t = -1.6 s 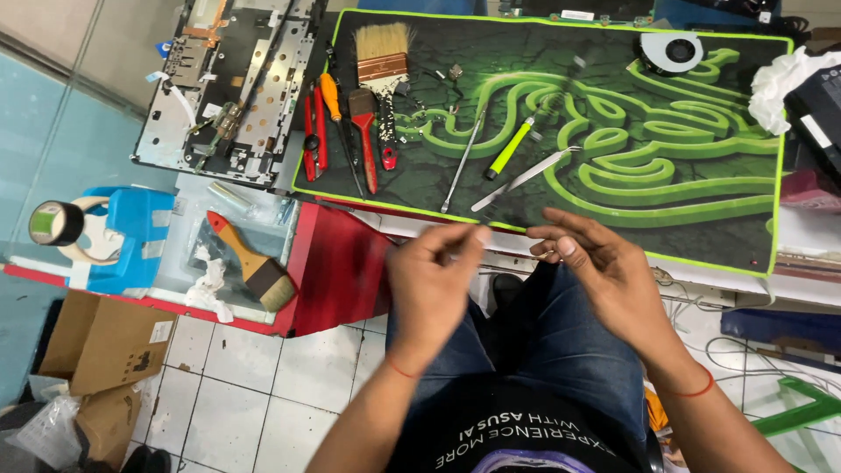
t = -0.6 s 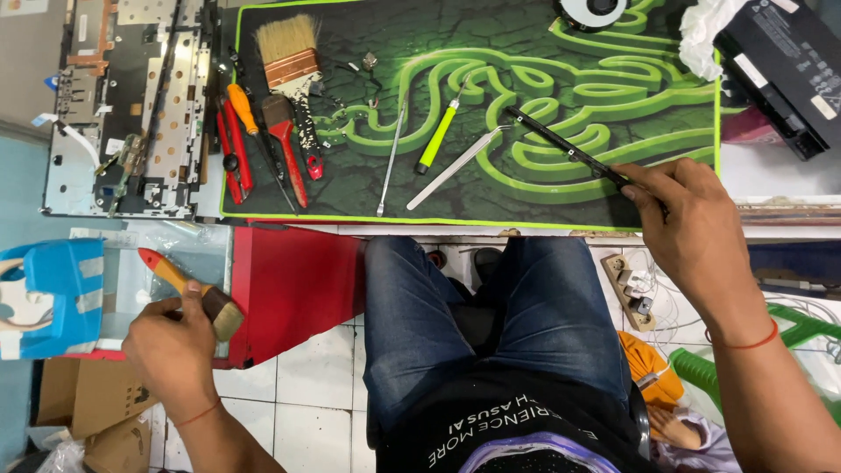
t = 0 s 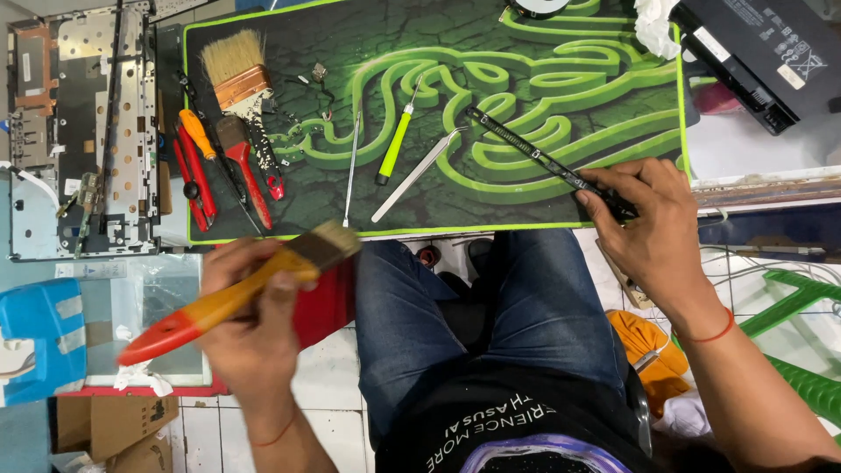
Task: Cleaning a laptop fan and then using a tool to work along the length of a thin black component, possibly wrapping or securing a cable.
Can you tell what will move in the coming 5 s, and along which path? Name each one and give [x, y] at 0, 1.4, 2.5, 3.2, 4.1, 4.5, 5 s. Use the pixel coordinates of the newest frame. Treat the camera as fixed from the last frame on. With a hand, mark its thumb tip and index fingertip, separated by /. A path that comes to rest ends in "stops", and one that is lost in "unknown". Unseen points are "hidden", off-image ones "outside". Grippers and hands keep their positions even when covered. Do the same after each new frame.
paintbrush with yellow handle and red tip: [250, 292] [519, 114] [539, 115] [509, 82] [526, 101] [597, 179] [521, 86]
left hand: [282, 268]/[270, 249] [512, 145]/[505, 125] [531, 148]/[524, 130] [508, 114]/[505, 97] [512, 134]/[507, 120] [596, 203]/[591, 199] [500, 120]/[496, 106]
right hand: [579, 193]/[585, 172] [581, 197]/[584, 186] [584, 199]/[588, 186] [582, 196]/[587, 185] [581, 201]/[584, 187] [581, 214]/[587, 183] [579, 198]/[587, 183]

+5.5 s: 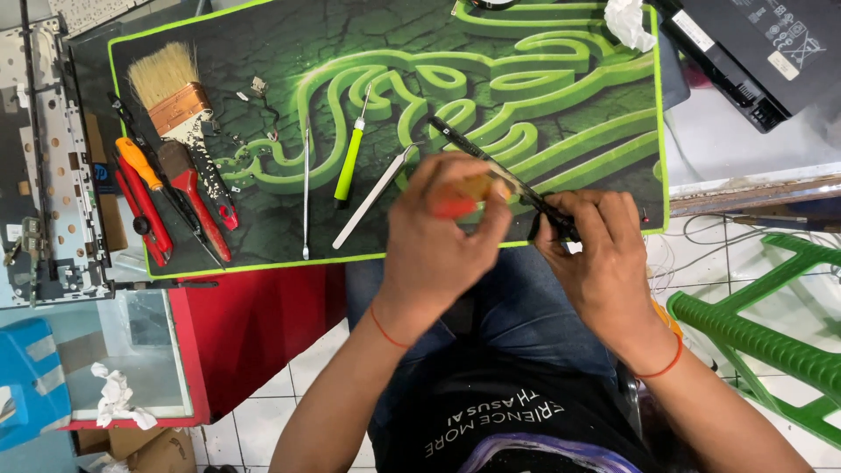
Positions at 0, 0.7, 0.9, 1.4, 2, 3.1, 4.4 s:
paintbrush with yellow handle and red tip: [470, 191] [448, 182] [516, 239] [455, 182] [369, 116] [415, 125] [522, 244]
left hand: [501, 186]/[488, 174] [492, 192]/[485, 178] [541, 239]/[528, 219] [489, 176]/[484, 162] [392, 105]/[387, 95] [440, 127]/[432, 120] [537, 240]/[540, 237]

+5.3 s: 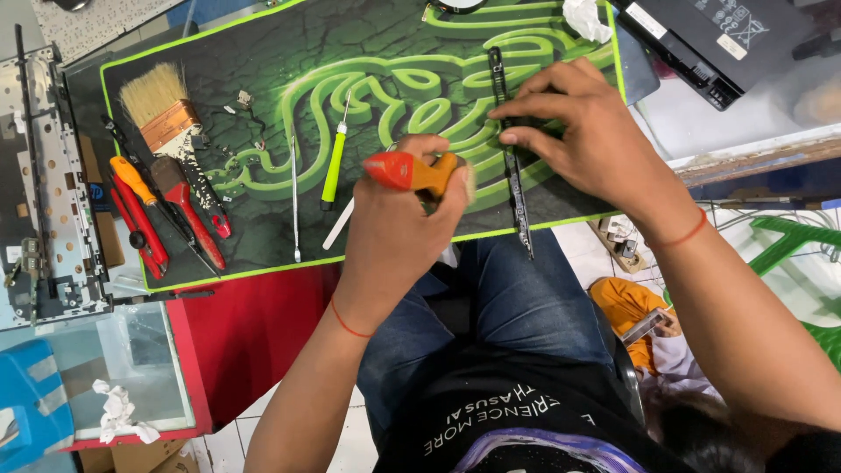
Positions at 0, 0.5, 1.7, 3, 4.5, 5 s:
paintbrush with yellow handle and red tip: [427, 173] [473, 159] [475, 222] [502, 238] [505, 263] [528, 297]
left hand: [464, 174]/[446, 150] [501, 156]/[493, 153] [514, 231]/[515, 213] [529, 255]/[532, 244] [517, 259]/[524, 251] [542, 302]/[532, 302]
right hand: [501, 142]/[493, 113] [486, 143]/[487, 119] [487, 137]/[482, 123] stops

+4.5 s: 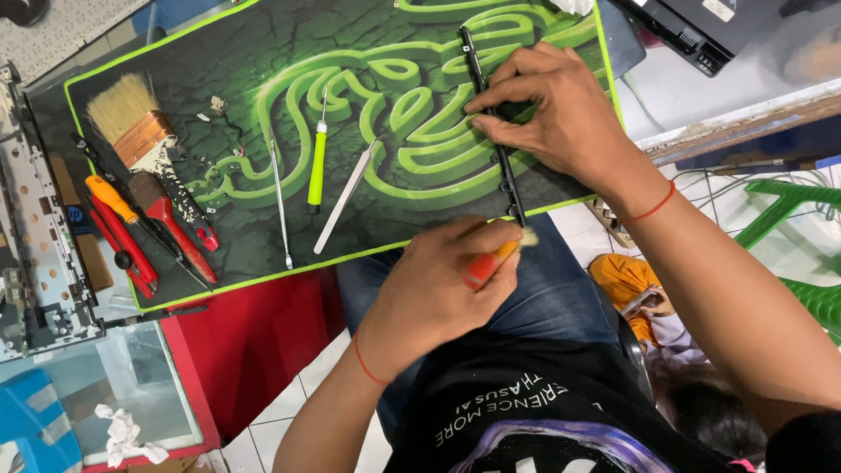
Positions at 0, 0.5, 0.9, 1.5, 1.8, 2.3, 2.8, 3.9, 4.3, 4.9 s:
paintbrush with yellow handle and red tip: [501, 256] [527, 288] [463, 203] [454, 206] [481, 188] [432, 210] [452, 238] [505, 289] [504, 287] [498, 267]
left hand: [513, 252]/[520, 242] [542, 293]/[531, 293] [503, 186]/[490, 158] [498, 196]/[496, 176] [519, 166]/[509, 150] [478, 184]/[470, 165] [487, 214]/[480, 198] [519, 283]/[503, 297] [531, 272]/[534, 257] [529, 262]/[533, 242]
right hand: [473, 121]/[469, 108] [476, 123]/[470, 110] [474, 121]/[467, 104] [479, 115]/[467, 102] [477, 106]/[467, 100] [491, 108]/[462, 105] [462, 112]/[483, 104] [472, 111]/[449, 101] [470, 110]/[449, 101] [465, 113]/[448, 99]

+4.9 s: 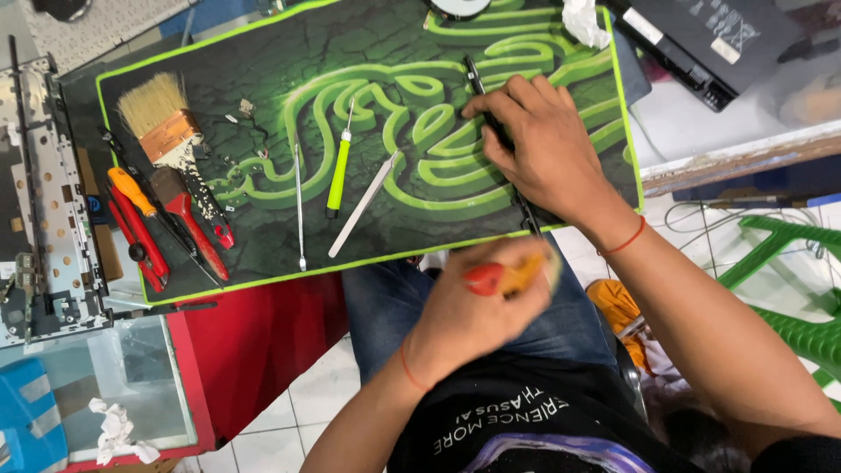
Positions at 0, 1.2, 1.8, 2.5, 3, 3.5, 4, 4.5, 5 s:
paintbrush with yellow handle and red tip: [513, 276] [241, 465] [135, 409] [131, 381] [121, 396] [117, 396] [113, 396] [110, 388] [102, 457]
black slotted plastic hinge strip: [505, 154] [444, 329] [458, 289] [529, 138] [363, 40] [336, 55] stops
long thin black plastic strip: [26, 164] [26, 164] [26, 164] [26, 164] [26, 164] [26, 164] [51, 181] [413, 219] [534, 195]
left hand: [543, 272]/[547, 253] [263, 455]/[260, 422] [157, 408]/[145, 420] [141, 392]/[128, 408] [131, 408]/[124, 414] [127, 408]/[117, 414] [122, 410]/[112, 417] [118, 410]/[115, 409] [122, 431]/[98, 443]
right hand: [485, 128]/[470, 114] [396, 314]/[352, 319] [432, 319]/[421, 284] [482, 150]/[475, 124] [338, 60]/[323, 41] [88, 174]/[54, 164] [32, 197]/[28, 192] [410, 226]/[408, 210] [503, 185]/[493, 164]

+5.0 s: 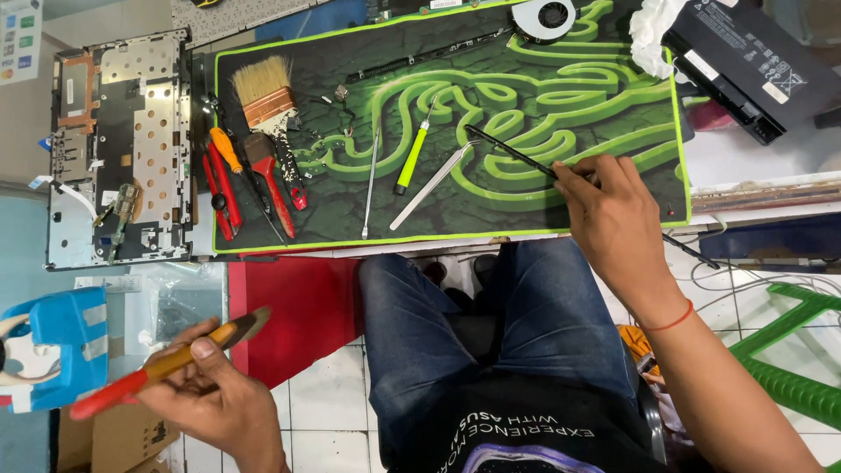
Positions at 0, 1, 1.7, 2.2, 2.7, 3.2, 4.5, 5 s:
paintbrush with yellow handle and red tip: [177, 360] [514, 162] [572, 196] [479, 101] [563, 174] [520, 120] [525, 107] [503, 90]
left hand: [198, 340]/[175, 347] [531, 156]/[533, 136] [591, 194]/[586, 182] [491, 101]/[494, 91] [594, 175]/[581, 173] [543, 119]/[530, 118] [551, 112]/[534, 129] [528, 96]/[510, 102]
right hand: [563, 183]/[557, 163] [602, 213]/[596, 206] [602, 214]/[600, 201] [602, 213]/[597, 208] [596, 210]/[596, 209] [596, 216]/[595, 204] [594, 208]/[595, 205] [595, 218]/[596, 204]

